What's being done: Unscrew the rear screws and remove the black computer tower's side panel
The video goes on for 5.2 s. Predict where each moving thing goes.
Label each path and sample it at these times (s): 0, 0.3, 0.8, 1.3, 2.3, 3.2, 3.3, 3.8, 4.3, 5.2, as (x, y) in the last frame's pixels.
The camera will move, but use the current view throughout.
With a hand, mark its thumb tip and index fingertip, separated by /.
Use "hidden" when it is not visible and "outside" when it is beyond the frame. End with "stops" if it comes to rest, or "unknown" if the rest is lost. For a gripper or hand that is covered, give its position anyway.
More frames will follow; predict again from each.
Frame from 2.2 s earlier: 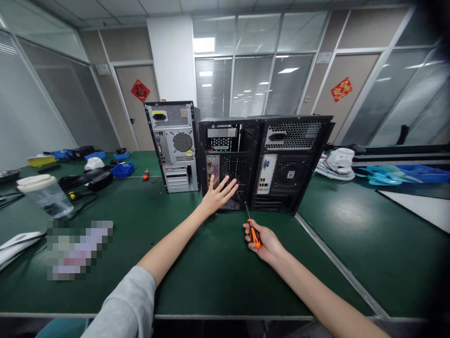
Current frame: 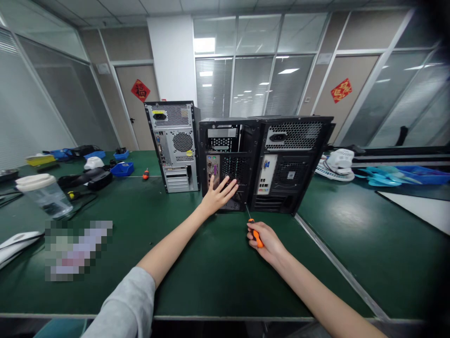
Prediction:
right hand: (245, 223)/(257, 226) (245, 222)/(255, 226) (245, 222)/(250, 224) (249, 222)/(246, 222) (244, 223)/(254, 227) (248, 220)/(252, 225) (248, 220)/(251, 224) (248, 219)/(250, 224) (249, 220)/(248, 224) (250, 221)/(246, 224)

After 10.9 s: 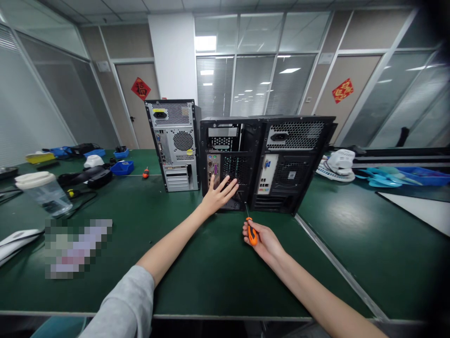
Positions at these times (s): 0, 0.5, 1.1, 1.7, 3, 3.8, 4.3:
orange and black screwdriver: (251, 228) (251, 227) (251, 227) (250, 225) (241, 230) (227, 239) (226, 242)
left hand: (227, 194)/(239, 187) (228, 193)/(239, 186) (227, 194)/(239, 187) (227, 194)/(239, 187) (224, 197)/(235, 190) (179, 226)/(178, 225) (167, 242)/(166, 238)
right hand: (246, 221)/(246, 223) (247, 221)/(247, 221) (248, 220)/(248, 220) (247, 219)/(248, 219) (237, 226)/(235, 227) (225, 245)/(225, 245) (223, 247)/(226, 247)

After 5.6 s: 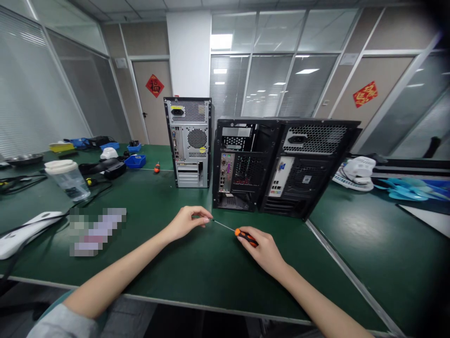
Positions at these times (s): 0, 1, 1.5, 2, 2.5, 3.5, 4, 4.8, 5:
orange and black screwdriver: (240, 234) (241, 234) (248, 227) (275, 212) (286, 209) (289, 187) (290, 174) (292, 171) (295, 170)
left hand: (210, 220)/(211, 220) (210, 222)/(213, 221) (215, 207)/(217, 194) (250, 180)/(253, 179) (261, 191)/(274, 178) stops
right hand: (240, 237)/(236, 233) (240, 238)/(235, 234) (245, 230)/(243, 228) (272, 213)/(272, 214) (282, 209)/(282, 211) (283, 184)/(286, 189) (284, 171)/(288, 177) (287, 170)/(289, 177) unknown

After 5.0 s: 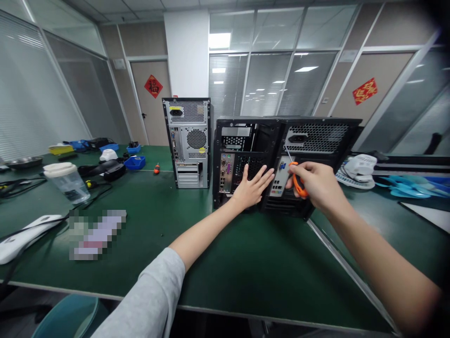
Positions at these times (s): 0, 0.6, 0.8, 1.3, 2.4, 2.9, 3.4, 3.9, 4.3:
orange and black screwdriver: (296, 170) (307, 164) (310, 158) (308, 158) hidden (309, 160) (311, 155) stops

